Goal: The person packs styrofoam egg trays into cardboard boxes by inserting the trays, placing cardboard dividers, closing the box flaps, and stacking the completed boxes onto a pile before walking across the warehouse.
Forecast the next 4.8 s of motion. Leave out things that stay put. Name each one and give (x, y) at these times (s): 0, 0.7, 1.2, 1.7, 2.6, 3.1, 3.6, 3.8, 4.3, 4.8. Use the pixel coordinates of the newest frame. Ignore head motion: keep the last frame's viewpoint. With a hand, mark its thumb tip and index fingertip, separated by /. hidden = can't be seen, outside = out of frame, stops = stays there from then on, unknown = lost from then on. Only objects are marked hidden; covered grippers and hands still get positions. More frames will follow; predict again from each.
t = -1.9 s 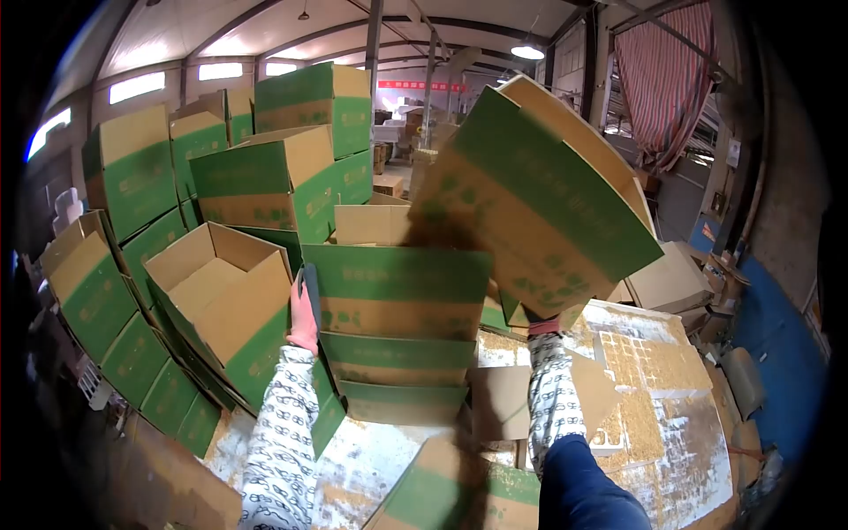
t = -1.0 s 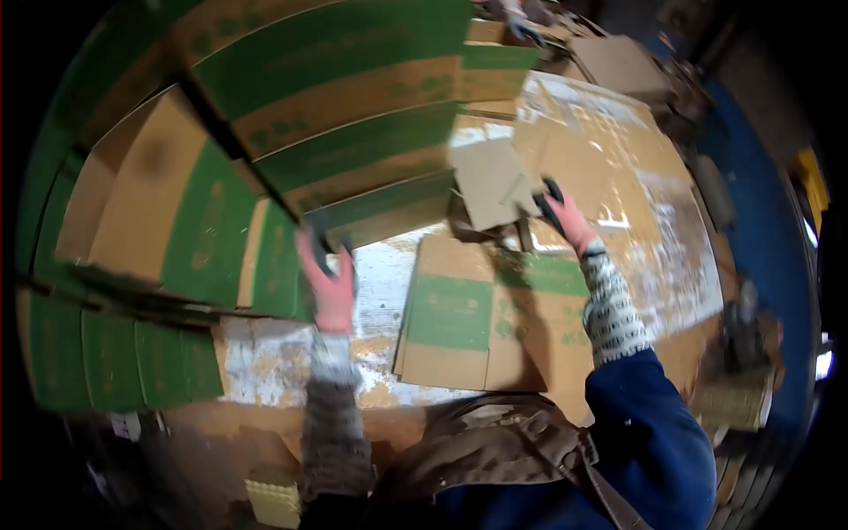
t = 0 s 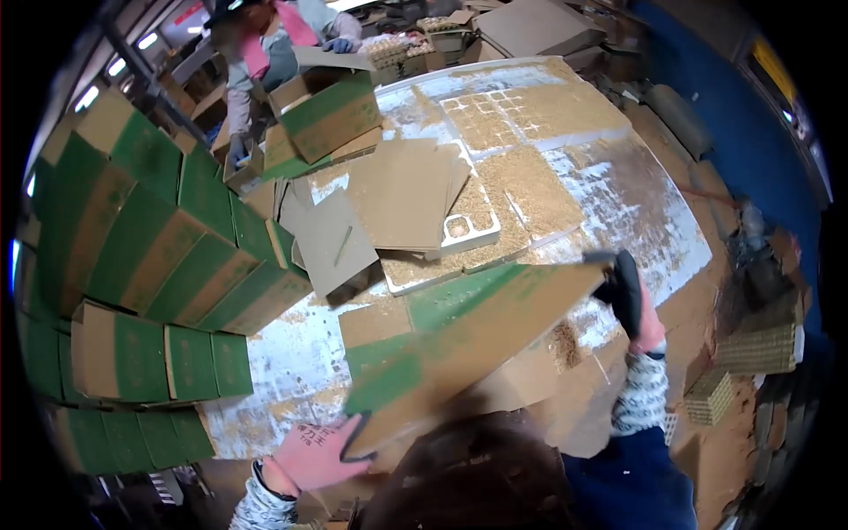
green and brown cardboard box: (470, 347) (422, 380) (416, 378) (364, 353) (383, 361) (389, 357) (434, 385) (483, 381) (501, 288) (339, 362)
styrofoam egg tray: (450, 232) (450, 232) (450, 232) (450, 232) (507, 215) (585, 117) (393, 282) (394, 327) (386, 355) (437, 345)
cardboard divider sheet: (454, 172) (454, 172) (454, 172) (454, 172) (454, 172) (545, 160) (520, 190) (511, 201) (489, 226) (489, 226)
left hand: (371, 463)/(359, 419) (359, 478)/(384, 433) (362, 391)/(329, 347) (283, 396)/(270, 382) (294, 371)/(279, 362) (293, 369)/(284, 357) (313, 335)/(320, 322) (318, 359)/(320, 339) (346, 425)/(343, 403) (328, 368)/(326, 350)
right hand: (597, 276)/(590, 255) (450, 370)/(445, 344) (500, 342)/(521, 298) (492, 387)/(494, 357) (521, 242)/(529, 229) (617, 154)/(636, 145) (497, 333)/(497, 289) (494, 332)/(490, 297) (476, 351)/(469, 321) (502, 365)/(496, 335)

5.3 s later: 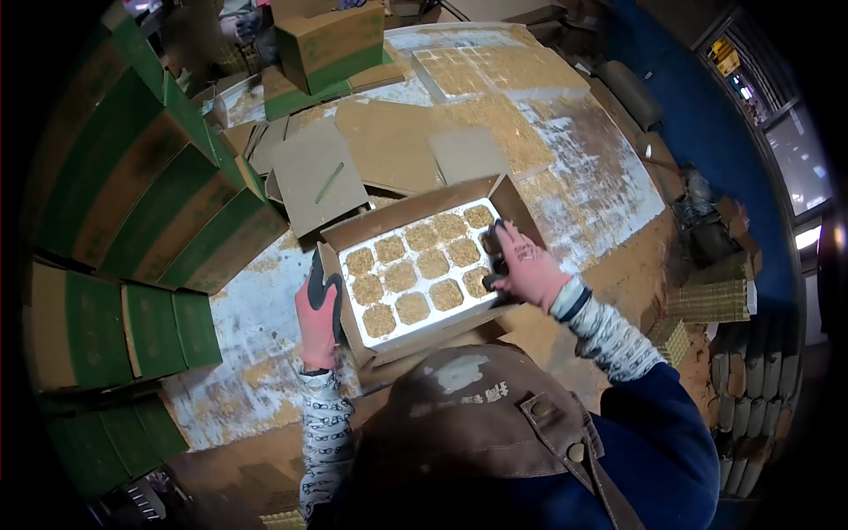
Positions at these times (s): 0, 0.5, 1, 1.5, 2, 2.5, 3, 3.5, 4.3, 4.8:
green and brown cardboard box: (424, 272) (426, 282) (425, 283) (421, 301) (421, 301) (421, 301) (427, 268) (433, 255) stops
styrofoam egg tray: (421, 272) (424, 289) (424, 289) (424, 289) (424, 289) hidden hidden hidden hidden hidden
styrofoam egg tray: (504, 130) (504, 130) (506, 125) (549, 137) (471, 181) (443, 250) (428, 267) stops
cardboard divider sheet: (468, 154) (468, 154) (468, 154) (468, 154) (468, 154) (468, 154) (468, 154) (473, 164) (535, 125) (506, 80)
left hand: (331, 287)/(316, 270) (335, 285)/(319, 261) (431, 320)/(417, 311) (397, 282)/(378, 242) (339, 272)/(333, 250) (342, 267)/(330, 241) (359, 285)/(328, 250) (297, 221)/(291, 225) (319, 198)/(305, 185) (308, 177)/(301, 157)
right hand: (497, 279)/(500, 230) (527, 192)/(509, 181) (524, 151)/(525, 159) (581, 157)/(591, 159) (579, 240)/(580, 203) (539, 236)/(526, 210) (498, 259)/(498, 243) (504, 180)/(521, 156) (570, 160)/(580, 152) (539, 154)/(554, 119)

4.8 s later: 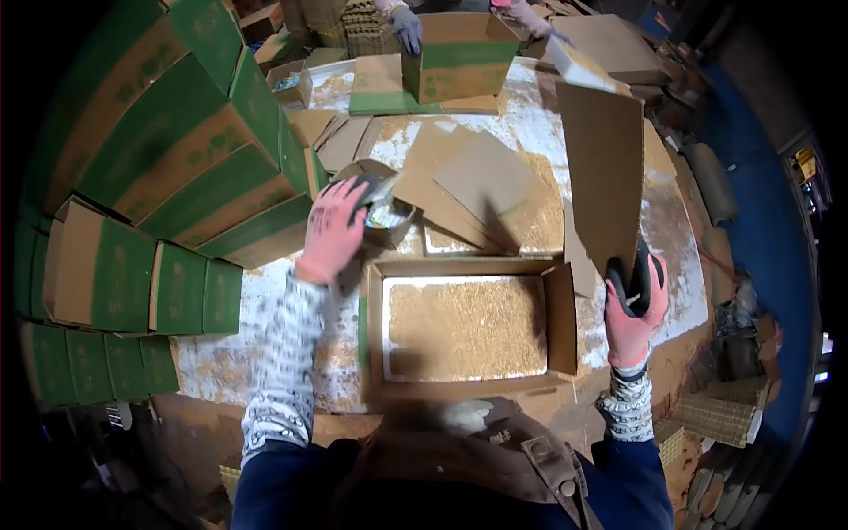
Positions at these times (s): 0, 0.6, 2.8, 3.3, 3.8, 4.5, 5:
green and brown cardboard box: hidden hidden (470, 316) (536, 355) (502, 344) (467, 305) (458, 347)
styrofoam egg tray: (523, 223) (523, 223) (523, 223) (523, 223) hidden hidden (492, 243)
cardboard divider sheet: (603, 179) (283, 273) stops
left hand: (369, 217)/(368, 193) (382, 346)/(365, 311) (410, 420)/(389, 366) (423, 418)/(429, 372) (445, 386)/(432, 311) (295, 338)/(345, 295) (365, 347)/(349, 311)
right hand: (606, 284)/(636, 257) (592, 320)/(593, 284) (646, 348)/(637, 341) (651, 345)/(666, 327) (559, 330)/(546, 314) (565, 387)/(572, 364) (544, 233)/(549, 233)

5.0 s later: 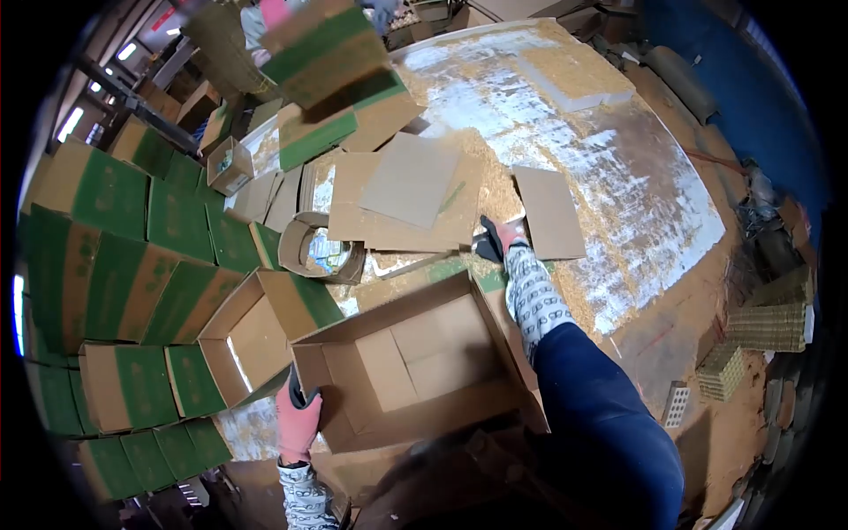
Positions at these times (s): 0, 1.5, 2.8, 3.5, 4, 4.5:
green and brown cardboard box: (413, 371) (425, 425) (404, 374) (428, 355) (496, 331) (496, 331)
styrofoam egg tray: (444, 245) (449, 324) (434, 361) stops
styrofoam egg tray: hidden hidden (425, 231) (475, 199) (440, 191) (554, 232)
round cardboard container of leaflets: (322, 248) (322, 248) (322, 248) (322, 248) (322, 248) (382, 214)
left hand: (319, 395)/(299, 368) (324, 368)/(326, 352) (319, 408)/(303, 392) (342, 378)/(327, 357) (348, 330)/(343, 315) (406, 242)/(401, 231)
right hand: (493, 216)/(502, 211) (516, 353)/(508, 323) (431, 245)/(435, 230) (527, 192)/(531, 193) (508, 155)/(508, 149) (688, 258)/(678, 237)

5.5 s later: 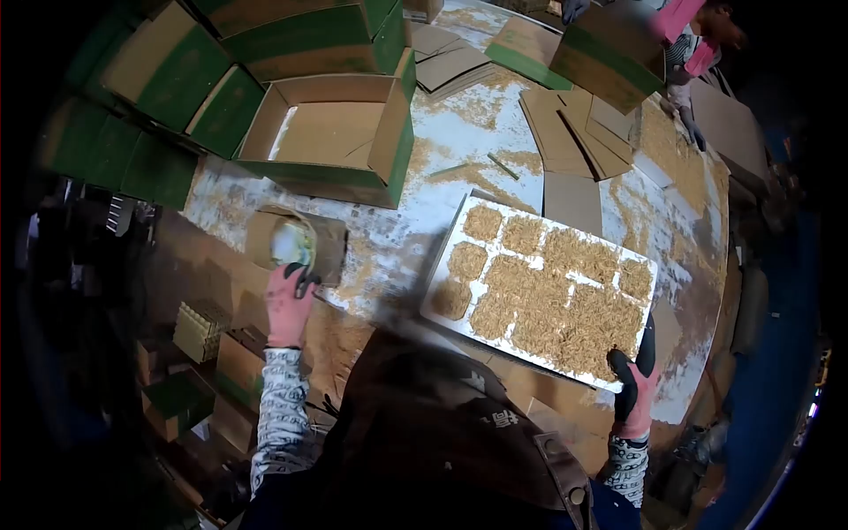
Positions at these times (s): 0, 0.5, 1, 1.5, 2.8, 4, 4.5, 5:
green and brown cardboard box: (331, 132) (341, 127) (467, 135) (491, 119) stops
green and brown cardboard box: (457, 232) (457, 232) (457, 232) (457, 232) (457, 232) (550, 301) (597, 287) (680, 177)
styrofoam egg tray: (543, 289) (519, 301) (528, 303) stops
cardboard divider sheet with green mark: (572, 203) (572, 203) (582, 211) (596, 220) (677, 291) (582, 78) stops
round cardboard container of leaflets: (297, 245) (319, 229) stops
left hand: (298, 287)/(289, 268) (259, 167)/(256, 147) (380, 132)/(377, 128) (440, 142)/(436, 115) (317, 226)/(310, 220) (494, 295)/(513, 280) (509, 283)/(518, 262) (429, 74)/(450, 62)
right hand: (619, 361)/(617, 351) (580, 347)/(609, 318) (613, 235)/(628, 240) (636, 243)/(649, 242) (649, 335)/(671, 329) (601, 333)/(603, 311) (622, 351)/(615, 342) (639, 218)/(631, 211)

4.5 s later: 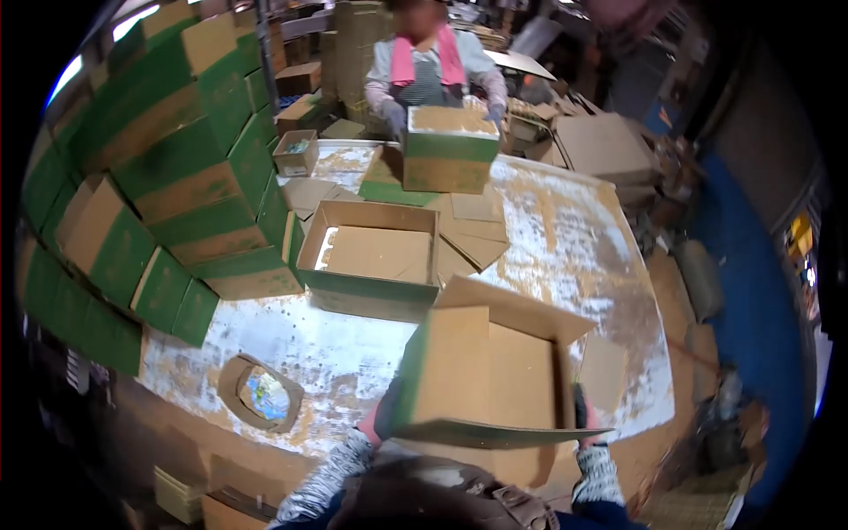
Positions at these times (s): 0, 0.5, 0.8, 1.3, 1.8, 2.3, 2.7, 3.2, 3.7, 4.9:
green and brown cardboard box: (493, 371) (540, 237) (406, 221) (406, 216) (409, 207) stops
bunch of flattened green and brown boxes: (510, 464) (510, 464) (510, 464) (510, 464) (512, 395) (517, 360) (316, 364) (359, 441) (405, 414) (187, 436)
round cardboard container of leaflets: (261, 394) (261, 394) (261, 394) (261, 394) (261, 394) (261, 394) (261, 394) (261, 394) (261, 394) (143, 470)
worn cardboard piece with rounded corners: (603, 372) (603, 372) (603, 372) (603, 372) (603, 372) (610, 371) (602, 368) (542, 295) (487, 298) hidden
left hand: (417, 397)/(421, 377) (299, 247)/(314, 230) (300, 262)/(315, 255) (318, 282)/(319, 269) (430, 391)/(421, 386) (434, 389)/(410, 376) (288, 527)/(240, 500) (327, 528)/(292, 507) (222, 413)/(204, 409) (156, 497)/(152, 491)
right hand: (553, 406)/(545, 401) (521, 291)/(512, 289) (475, 266)/(468, 264) (473, 267)/(473, 267) (560, 434)/(574, 439) (605, 395)/(633, 395) (606, 391)/(616, 392) (561, 321)/(554, 326) (554, 402)/(563, 355) (244, 457)/(264, 441)

